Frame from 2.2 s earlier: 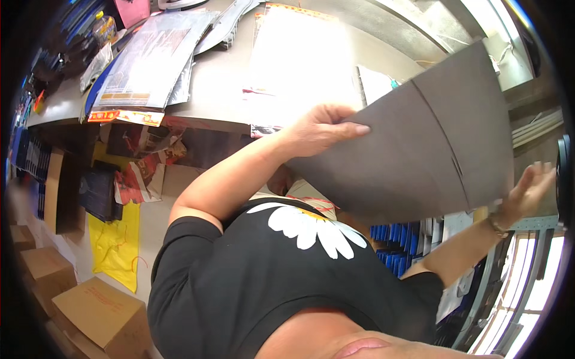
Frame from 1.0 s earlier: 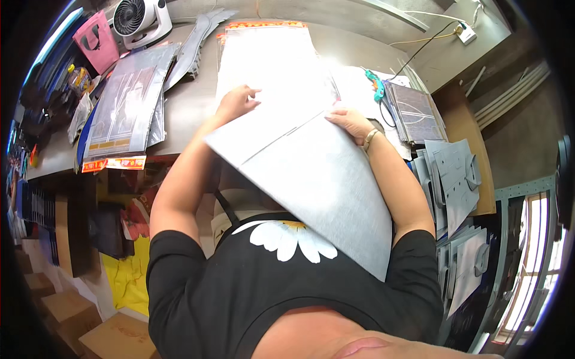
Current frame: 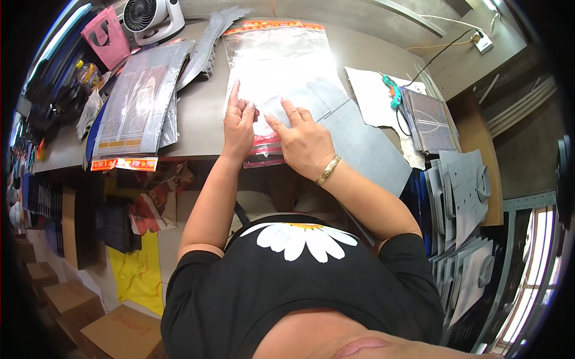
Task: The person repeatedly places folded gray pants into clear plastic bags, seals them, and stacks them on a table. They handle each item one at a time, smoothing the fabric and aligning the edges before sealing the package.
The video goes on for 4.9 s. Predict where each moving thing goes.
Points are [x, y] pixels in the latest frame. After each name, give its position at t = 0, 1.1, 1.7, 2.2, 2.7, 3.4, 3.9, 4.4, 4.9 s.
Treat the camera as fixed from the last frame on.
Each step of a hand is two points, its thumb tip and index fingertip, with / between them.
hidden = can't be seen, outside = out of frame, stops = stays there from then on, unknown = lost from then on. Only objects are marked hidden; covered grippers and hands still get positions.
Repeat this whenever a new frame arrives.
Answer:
folded gray collared shirt: [346, 136] [328, 131] [318, 137] [305, 155] [306, 150] [279, 156] [315, 149] [310, 150] [309, 155]
clear plastic bag with orange header: [280, 76] [283, 72] [299, 62] [297, 82] [307, 72] [291, 73] [300, 74] [294, 68] [291, 71]
left hand: [253, 104]/[239, 82] [260, 89]/[267, 89] [254, 69]/[260, 69] [250, 112]/[254, 110] [224, 92]/[235, 92] [219, 87]/[226, 96] [250, 55]/[268, 68] [257, 53]/[261, 56] [248, 68]/[252, 67]
right hand: [288, 135]/[270, 117] [282, 147]/[283, 126] [367, 79]/[356, 79] [359, 110]/[351, 112] [362, 104]/[354, 106] [327, 114]/[330, 114] [369, 118]/[359, 117] [364, 137]/[357, 132] [365, 140]/[358, 131]

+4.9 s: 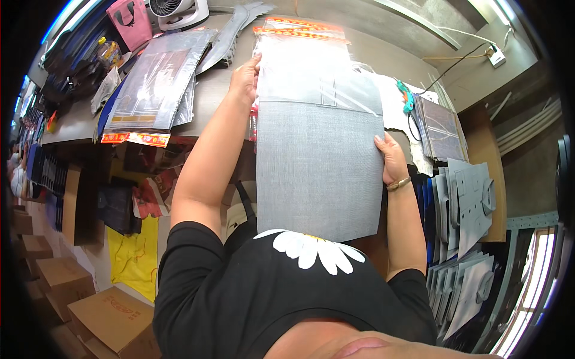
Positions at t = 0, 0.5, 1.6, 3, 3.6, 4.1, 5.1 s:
folded gray collared shirt: [319, 148] [315, 148] [312, 147] [316, 147] [327, 155] [331, 145] [349, 84]
clear plastic bag with orange header: [307, 66] [305, 66] [304, 66] [308, 74] [314, 93] [307, 129] [298, 89]
left hand: [266, 59]/[270, 59] [251, 75]/[242, 66] [252, 63]/[252, 60] [261, 73]/[241, 65] [270, 95]/[267, 91] [250, 136]/[261, 143] [256, 114]/[256, 104]
right hand: [375, 138]/[368, 128] [373, 140]/[368, 129] [370, 140]/[365, 130] [373, 110]/[363, 113] [379, 127]/[369, 128] [374, 151]/[364, 151] [421, 135]/[421, 133]

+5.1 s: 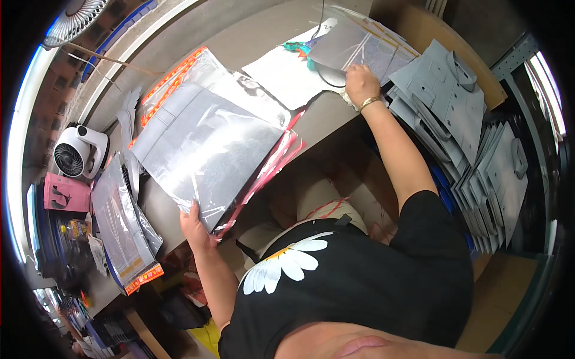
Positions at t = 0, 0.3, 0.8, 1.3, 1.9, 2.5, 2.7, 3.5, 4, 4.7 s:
folded gray collared shirt: [205, 151] [206, 176] stops
clear plastic bag with orange header: [205, 148] [211, 150] [197, 148] [207, 145] [202, 146] [217, 153] [214, 155] [216, 148] [214, 147] [210, 158]
flat gray pants with yellow waistband: [361, 52] [309, 76] [293, 132] [305, 204] [310, 185] [201, 134] stops
thin red adhesive backing strip: hidden hidden hidden hidden hidden [266, 184] [278, 169] [291, 153] [296, 176] hidden
left hand: [193, 200]/[189, 189] [214, 193]/[181, 179] [232, 182]/[230, 176] [219, 172]/[220, 169] [223, 175]/[224, 171] [231, 184]/[233, 173] [241, 196]/[236, 179] [246, 205]/[237, 180] [246, 205]/[237, 181] [240, 231]/[240, 222]
right hand: [349, 74]/[348, 70] [339, 106]/[336, 103] [339, 148]/[327, 148] [371, 201]/[356, 198] [370, 197]/[357, 192] [263, 171]/[254, 167] [308, 146]/[298, 144] [310, 135]/[310, 131] [319, 186]/[321, 185] [333, 192]/[331, 190]

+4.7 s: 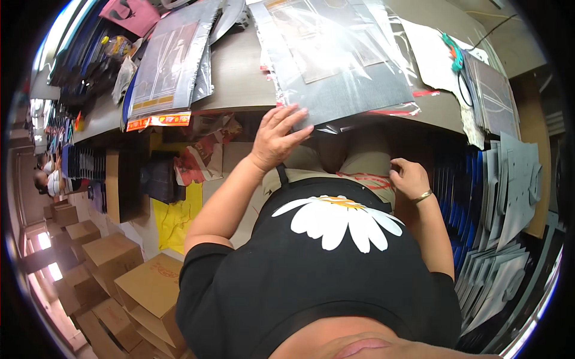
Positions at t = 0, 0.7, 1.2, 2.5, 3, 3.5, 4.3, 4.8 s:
folded gray collared shirt: [332, 54] [330, 52] [326, 50] [328, 40] [329, 35] [328, 34] outside [365, 25]
clear plastic bag with orange header: [332, 54] [332, 52] [323, 50] [320, 41] [324, 35] [321, 34] outside [371, 17]
flat gray pants with yellow waistband: [328, 36] [324, 32] [319, 30] [328, 24] [331, 16] [328, 17] hidden hidden
left hand: [302, 136]/[312, 128] [272, 112]/[277, 106] [274, 109]/[275, 106] [265, 115]/[270, 100] [253, 107]/[241, 89] [265, 92]/[258, 74] [322, 69]/[307, 44] [295, 54]/[291, 34]
right hand: [396, 171]/[394, 168] [403, 91]/[395, 94] [410, 79]/[399, 78] [417, 66]/[413, 78] [422, 67]/[421, 82] [430, 64]/[411, 63] [436, 28]/[432, 22] [448, 71]/[436, 53]

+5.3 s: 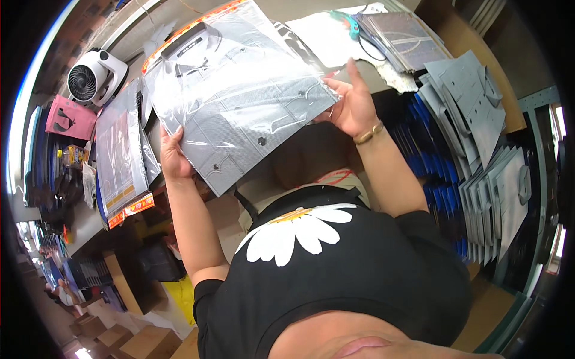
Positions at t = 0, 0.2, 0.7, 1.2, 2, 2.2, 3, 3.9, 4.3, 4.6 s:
folded gray collared shirt: [235, 94] [244, 99] [251, 97] [243, 102] [245, 100] [245, 98] [236, 101] [244, 101] stops
clear plastic bag with orange header: [235, 92] [244, 98] [251, 96] [242, 100] [245, 98] [245, 96] [235, 99] [244, 99] stops
left hand: [182, 129]/[173, 110] [187, 122]/[181, 102] [276, 142]/[262, 103] [292, 132]/[292, 124] [277, 126]/[279, 122] [270, 125]/[273, 122] [297, 131]/[295, 113] [290, 130]/[288, 114] [289, 132]/[290, 125] [281, 146]/[284, 124]
right hand: [349, 61]/[306, 79] [316, 90]/[303, 93] [317, 102]/[300, 103] [317, 131]/[297, 119] [311, 125]/[298, 127] [310, 123]/[298, 126] [313, 125]/[301, 126] [320, 122]/[303, 128] [316, 126]/[302, 129] [320, 123]/[314, 127]

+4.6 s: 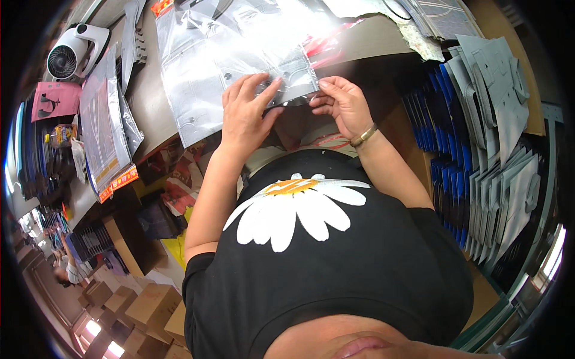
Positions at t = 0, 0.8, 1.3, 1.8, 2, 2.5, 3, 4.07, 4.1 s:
left hand: [276, 106]/[280, 82] [283, 109]/[289, 90] [289, 104]/[293, 97] [290, 100]/[293, 92] [281, 96]/[282, 70] [278, 111]/[276, 89] [297, 95]/[297, 79] [301, 74]/[307, 66] [301, 74]/[307, 67]
right hand: [325, 81]/[317, 85] [320, 99]/[323, 62] [315, 98]/[315, 92] [318, 79]/[322, 70] [316, 79]/[318, 69] [319, 79]/[320, 69] [325, 80]/[323, 72] [323, 90]/[319, 67] [324, 90]/[319, 66]

